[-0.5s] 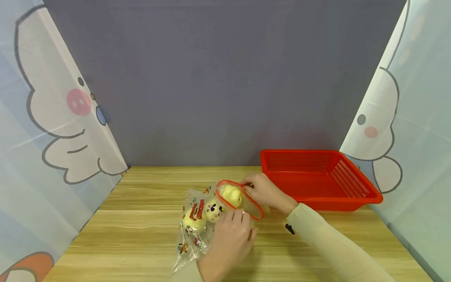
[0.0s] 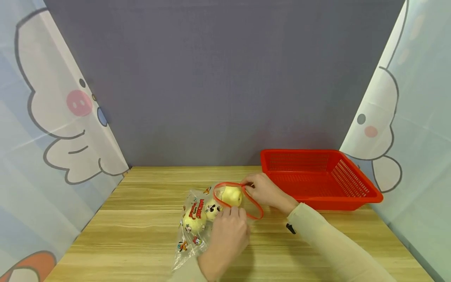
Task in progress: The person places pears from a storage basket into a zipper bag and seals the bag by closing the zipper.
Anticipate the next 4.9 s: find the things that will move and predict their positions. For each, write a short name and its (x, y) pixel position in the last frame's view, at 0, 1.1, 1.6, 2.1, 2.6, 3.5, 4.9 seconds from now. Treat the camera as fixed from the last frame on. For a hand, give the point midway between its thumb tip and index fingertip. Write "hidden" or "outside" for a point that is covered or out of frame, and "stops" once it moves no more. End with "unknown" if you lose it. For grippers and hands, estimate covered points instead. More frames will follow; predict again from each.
clear zipper bag of yellow pears: (215, 219) (221, 206) (220, 199) (221, 195) (224, 195) (236, 194) (238, 195)
left hand: (243, 226) (211, 198) (196, 185) (179, 174) (177, 169) (186, 167) (191, 168)
right hand: (243, 189) (251, 184) (254, 180) (261, 173) (269, 166) (286, 162) (289, 163)

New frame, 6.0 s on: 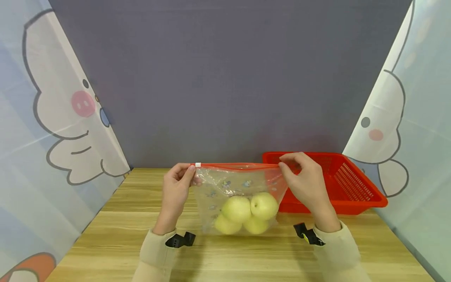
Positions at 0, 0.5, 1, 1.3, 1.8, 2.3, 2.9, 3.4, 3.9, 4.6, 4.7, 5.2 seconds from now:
right hand: (281, 164) (235, 168) (207, 167) (199, 166) (193, 168) (194, 168) (202, 167) (195, 168) (200, 168) (206, 168) stops

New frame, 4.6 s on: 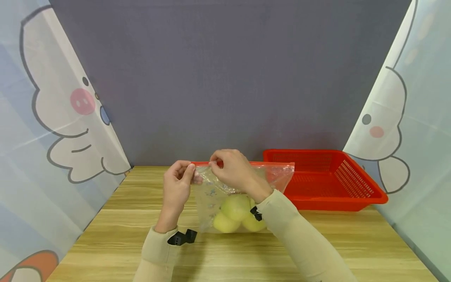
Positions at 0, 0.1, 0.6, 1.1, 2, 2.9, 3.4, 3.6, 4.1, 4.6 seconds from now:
right hand: (208, 166) (208, 166) (211, 166) (215, 166) (224, 166) (232, 166) (234, 165) (235, 165) (238, 164) (241, 164)

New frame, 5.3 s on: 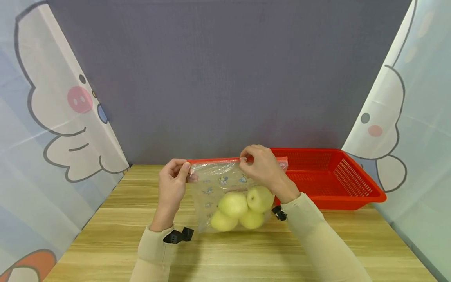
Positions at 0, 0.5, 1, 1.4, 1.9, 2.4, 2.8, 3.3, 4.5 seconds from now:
right hand: (242, 162) (244, 162) (246, 162) (248, 162) (250, 162) (254, 162) (256, 162) (258, 162) (264, 162)

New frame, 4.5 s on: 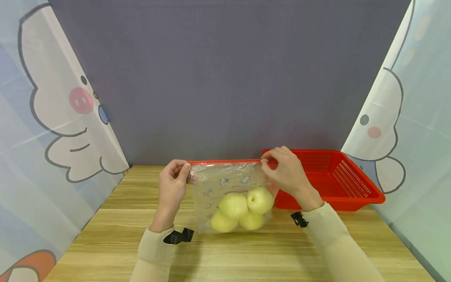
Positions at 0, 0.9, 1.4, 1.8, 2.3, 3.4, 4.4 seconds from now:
right hand: (265, 164) (268, 163) (271, 164) (272, 164) (275, 163) (280, 163) (283, 162)

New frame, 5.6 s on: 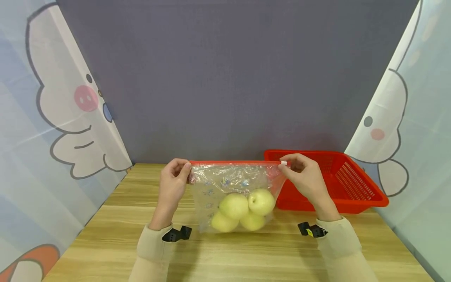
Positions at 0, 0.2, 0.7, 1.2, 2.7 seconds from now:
clear zipper bag of yellow pears: (235, 196) (236, 196) (234, 194) (234, 176) (234, 197)
left hand: (189, 166) (190, 167) (195, 161) (196, 143) (209, 199)
right hand: (281, 165) (280, 165) (277, 160) (273, 147) (261, 208)

